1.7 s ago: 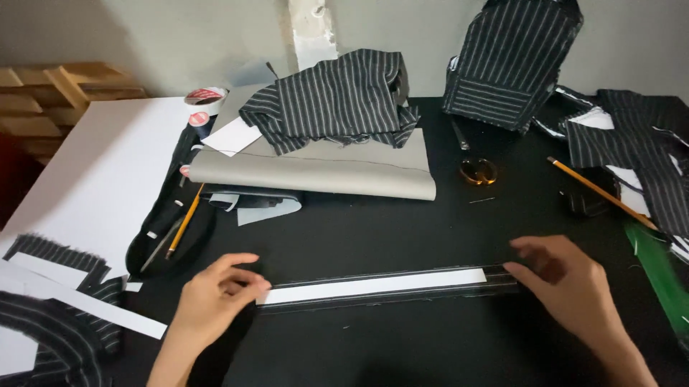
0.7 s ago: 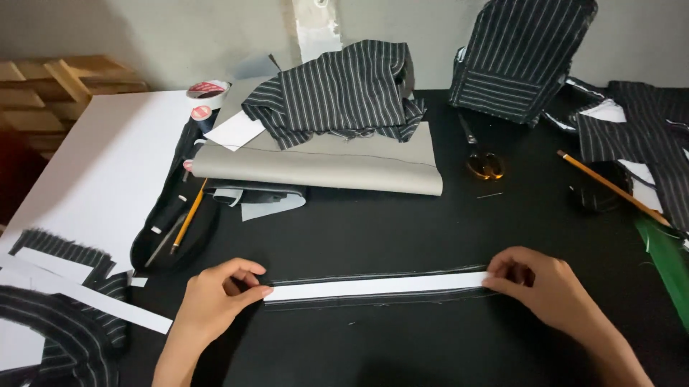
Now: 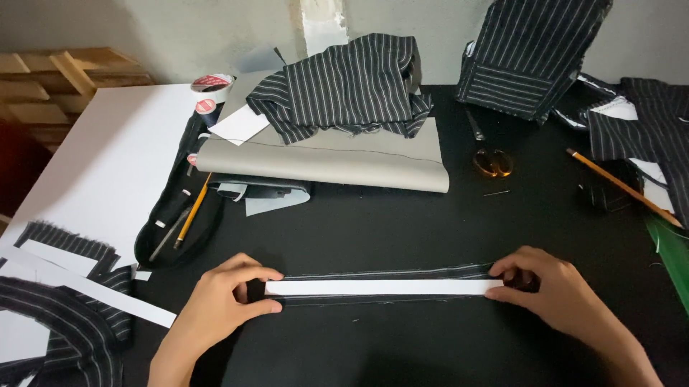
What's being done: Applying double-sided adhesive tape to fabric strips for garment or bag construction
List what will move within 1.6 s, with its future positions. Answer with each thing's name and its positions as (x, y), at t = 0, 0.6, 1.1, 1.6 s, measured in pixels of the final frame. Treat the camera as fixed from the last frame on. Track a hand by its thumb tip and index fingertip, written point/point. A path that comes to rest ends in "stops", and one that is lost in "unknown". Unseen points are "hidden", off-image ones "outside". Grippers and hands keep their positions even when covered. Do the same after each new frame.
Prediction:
left hand: (278, 310)/(282, 284) (272, 307)/(279, 275) (280, 299)/(284, 274) (274, 283)/(275, 284)
right hand: (496, 294)/(494, 279) (513, 280)/(502, 267) (505, 283)/(503, 248) (511, 288)/(497, 272)

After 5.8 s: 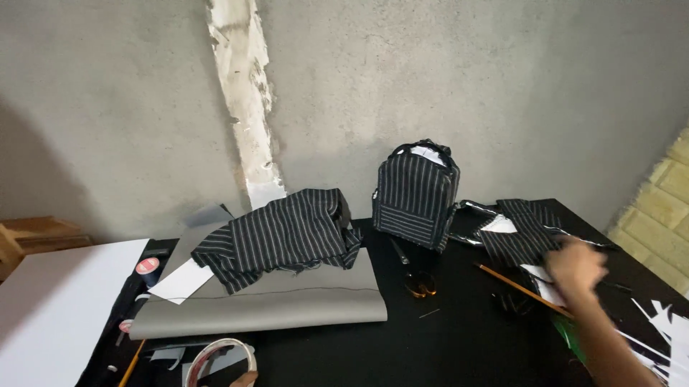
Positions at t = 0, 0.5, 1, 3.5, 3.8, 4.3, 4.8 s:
roll of double-sided tape: hidden hidden (214, 372) (135, 369) (133, 374) (141, 381) (141, 381)
right hand: (556, 257)/(557, 240) (593, 286)/(599, 280) (606, 286)/(606, 281) unknown

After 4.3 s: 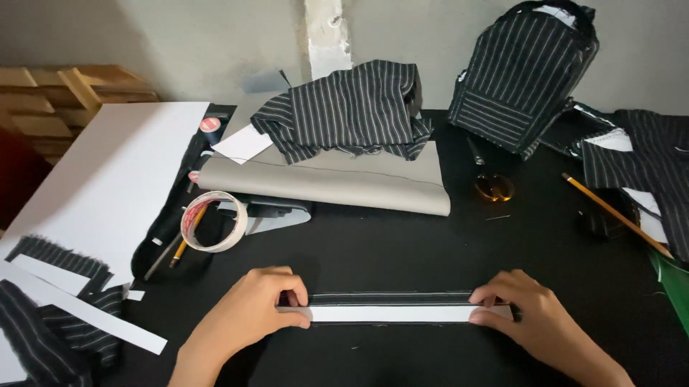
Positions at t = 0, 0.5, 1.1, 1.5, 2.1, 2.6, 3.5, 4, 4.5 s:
roll of double-sided tape: (214, 221) (214, 221) (214, 221) (243, 212) (404, 328) (434, 322) (435, 336) (432, 376) (427, 370)
left hand: (307, 324)/(299, 315) (308, 317)/(294, 314) (289, 285)/(282, 275) (256, 248)/(247, 236) (380, 358)/(383, 334) (408, 340)/(405, 322) (411, 353)/(402, 344) (406, 366)/outside (406, 354)/(416, 334)
right hand: (477, 318)/(474, 304) (481, 320)/(479, 308) (504, 309)/(509, 277) (501, 296)/(501, 254) (418, 363)/(415, 317) (418, 362)/(419, 359) outside/(403, 368) (473, 347)/(406, 349) (437, 381)/outside

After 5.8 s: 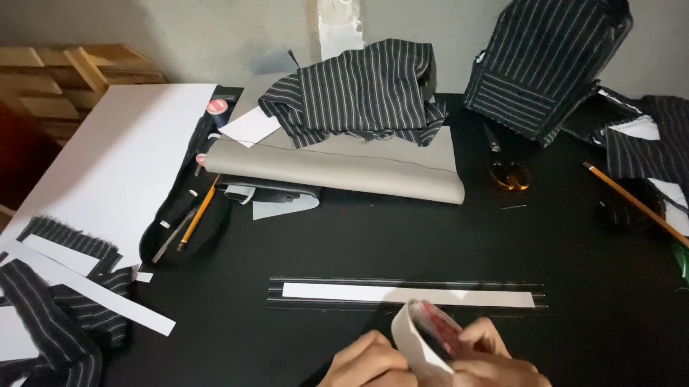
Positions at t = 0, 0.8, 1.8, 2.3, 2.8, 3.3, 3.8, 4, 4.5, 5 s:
roll of double-sided tape: (428, 339) (479, 200) stops
amber-handled scissors: (504, 163) (504, 163) (504, 163) (506, 164) (600, 219) (614, 148) (554, 221) (518, 254) (557, 227) (614, 216)
small white tape piece: hidden (397, 267) (360, 277) (377, 280) (375, 287) (371, 277) (405, 253) (428, 183) (414, 169) (320, 145)
left hand: (417, 367)/outside (335, 271)/(386, 261) (355, 282)/(361, 277) (368, 288)/(374, 278) (373, 297)/(359, 262) (367, 286)/(347, 246) (400, 279)/(374, 223) (468, 282)/(401, 174) (445, 247)/(371, 157) (363, 201)/(288, 134)
right hand: (442, 360)/(434, 369) (476, 253)/(476, 219) (482, 253)/(471, 232) (507, 178)/(514, 174) (575, 232)/(593, 180) (627, 141)/(581, 147) (565, 213)/(522, 216) (531, 247)/(494, 249) (516, 244)/(508, 215) (573, 229)/(577, 201)

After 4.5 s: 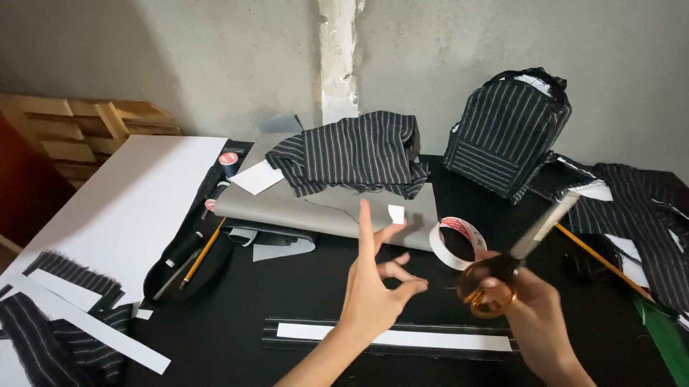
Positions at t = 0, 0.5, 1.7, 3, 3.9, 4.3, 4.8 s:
amber-handled scissors: (508, 263) (553, 256) (394, 347) (387, 355) (402, 339) (399, 342) (426, 307)
small white tape piece: (396, 214) (320, 192) (353, 281) (355, 304) (315, 250) (320, 259) (325, 263)
small white tape piece: hidden hidden hidden hidden (362, 302) (346, 308) (338, 286)
left hand: (423, 281)/(362, 203) (354, 242)/(294, 183) (335, 294)/(324, 278) (356, 313)/(311, 315) (323, 293)/(333, 273) (342, 313)/(340, 300) (322, 291)/(334, 289)
right hand: (484, 281)/(477, 257) (530, 269)/(533, 246) (393, 358)/(387, 369) outside/(382, 381) (393, 381)/(407, 328) (393, 373)/(408, 327) (445, 342)/(441, 293)

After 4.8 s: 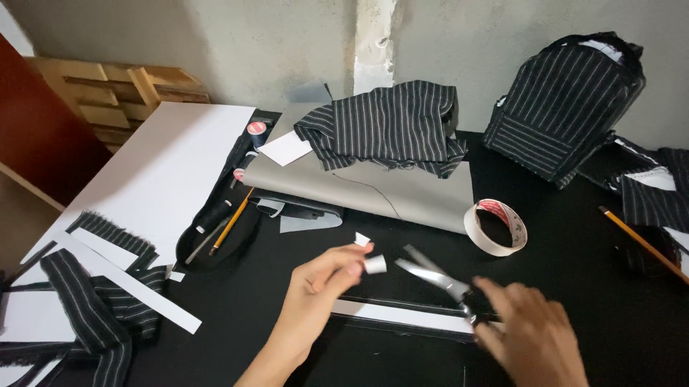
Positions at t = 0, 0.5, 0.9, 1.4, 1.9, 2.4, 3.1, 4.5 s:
long white paper strip: (418, 318) (418, 318) (418, 318) (418, 318) (422, 319) (363, 318) (328, 362) (336, 359)
amber-handled scissors: (461, 292) (497, 262) stops
small white tape piece: (362, 240) (419, 289) (443, 316) (463, 293) (476, 277) (529, 259) (508, 311) (452, 365)
small white tape piece: (375, 264) (387, 232) (425, 258) (416, 262) (417, 274) (365, 295) (338, 350) (437, 364)
left hand: (358, 268)/(370, 268) (377, 323)/(381, 240) (413, 366)/(415, 262) (397, 330)/(410, 266) (391, 327)/(412, 277) (337, 307)/(360, 295) outside/(331, 360) outside/(431, 375)
right hand: (478, 329)/(478, 279) (491, 294)/(487, 272) (444, 328)/(442, 318) (531, 326)/(539, 280) (473, 341)/(483, 283) (520, 319)/(533, 264) (515, 357)/(513, 314) (456, 355)/(464, 369)

